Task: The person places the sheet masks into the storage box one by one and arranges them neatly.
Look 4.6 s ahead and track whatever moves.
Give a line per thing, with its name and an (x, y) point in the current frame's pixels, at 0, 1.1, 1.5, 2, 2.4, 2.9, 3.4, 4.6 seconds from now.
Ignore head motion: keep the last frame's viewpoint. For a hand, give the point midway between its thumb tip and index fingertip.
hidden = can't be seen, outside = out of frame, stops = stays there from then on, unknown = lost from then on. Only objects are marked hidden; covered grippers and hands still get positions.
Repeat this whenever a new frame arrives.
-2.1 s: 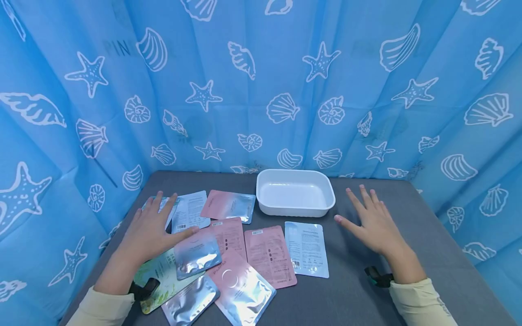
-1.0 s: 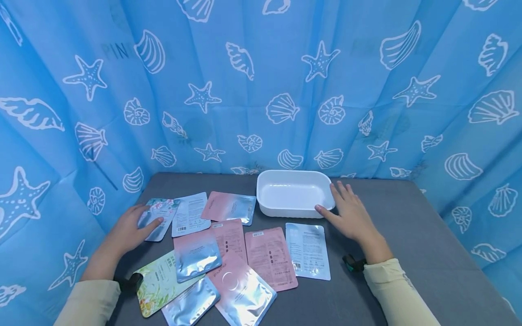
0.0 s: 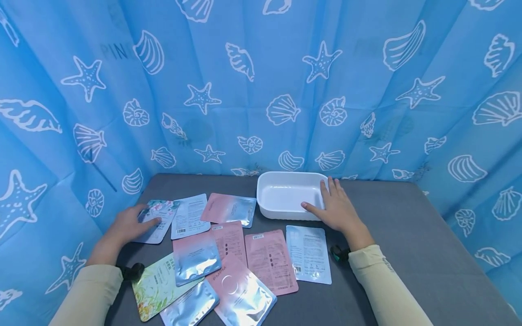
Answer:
light blue floral sheet mask packet: (156, 221) (154, 227) (150, 229) (151, 226) (156, 218) (183, 211) (207, 208) (240, 199)
left hand: (159, 213) (158, 220) (156, 219) (155, 214) (157, 204) (183, 197) (207, 195) (236, 187)

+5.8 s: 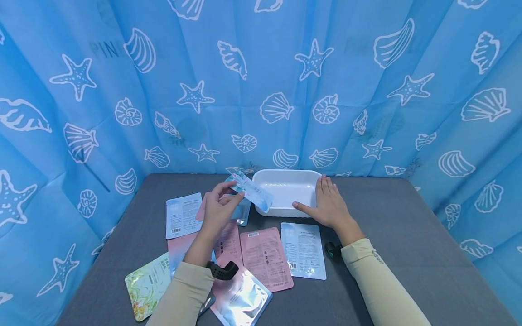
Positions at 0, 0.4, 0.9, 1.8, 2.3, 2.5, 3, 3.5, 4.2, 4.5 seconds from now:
light blue floral sheet mask packet: (249, 190) (252, 190) (259, 191) (267, 192) (270, 192) (272, 194) (277, 195) stops
left hand: (244, 188) (246, 189) (252, 192) (256, 194) (259, 198) (262, 200) (264, 201) (251, 195) (202, 193) (182, 197)

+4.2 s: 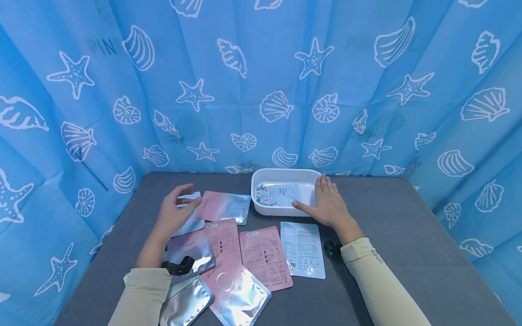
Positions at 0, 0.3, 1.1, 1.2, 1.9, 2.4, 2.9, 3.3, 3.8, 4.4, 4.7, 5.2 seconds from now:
pale blue sheet mask packet with barcode: (188, 216) (188, 216) (184, 214) (184, 214) (184, 215) (190, 213) (191, 215) (190, 213) (185, 211) (180, 205) (178, 203) (178, 201)
left hand: (201, 192) (181, 196) (177, 204) (177, 204) (176, 203) (181, 201) (183, 206) (182, 204) (177, 201) (171, 195) (170, 192) (169, 189)

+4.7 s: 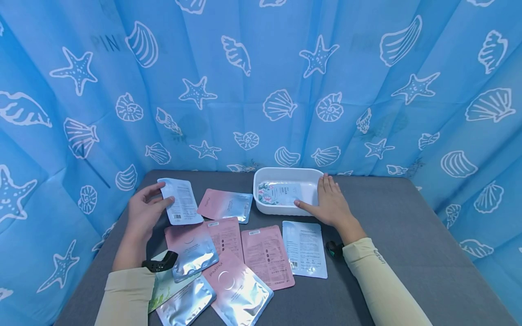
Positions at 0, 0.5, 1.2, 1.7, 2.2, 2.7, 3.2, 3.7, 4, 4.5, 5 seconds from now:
pale blue sheet mask packet with barcode: (180, 201) (180, 199) (193, 197) (210, 197) (229, 195) (241, 192) (246, 192) (258, 188) (267, 190) (275, 191) (276, 191)
left hand: (172, 190) (172, 187) (186, 186) (203, 184) (221, 182) (233, 180) (238, 181) (248, 183) (254, 188) (255, 190) (259, 191)

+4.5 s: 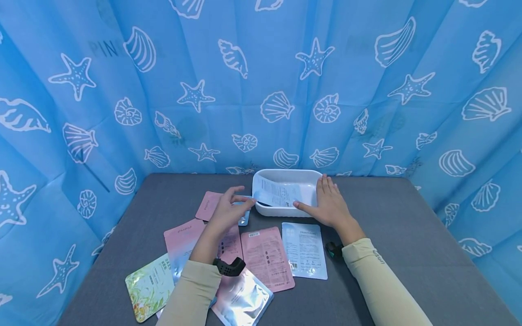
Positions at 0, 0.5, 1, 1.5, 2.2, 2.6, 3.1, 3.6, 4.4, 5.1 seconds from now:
pink and silver gradient sheet mask packet: (183, 247) (183, 247) (183, 247) (183, 247) (183, 247) (183, 247) (183, 247) (193, 252) (193, 252) (187, 249)
left hand: (254, 192) (258, 193) (259, 193) (248, 192) (204, 201) (183, 212) (173, 229) (177, 231) (180, 238) (173, 234)

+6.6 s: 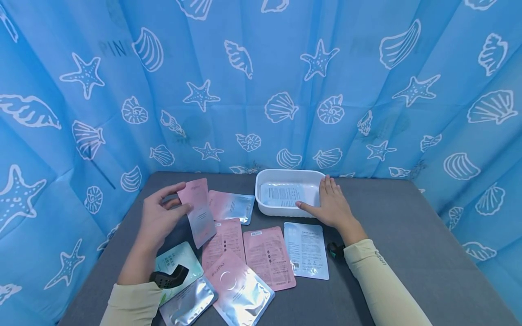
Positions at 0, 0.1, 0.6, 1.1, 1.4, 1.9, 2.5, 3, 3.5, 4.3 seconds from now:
pink and silver gradient sheet mask packet: (197, 212) (201, 210) (220, 199) (242, 190) (248, 186) (252, 180) (256, 183) (270, 188) (271, 189) (282, 194)
left hand: (193, 194) (196, 192) (216, 181) (240, 173) (246, 167) (248, 163) (247, 173) (250, 176) (252, 185) (264, 199)

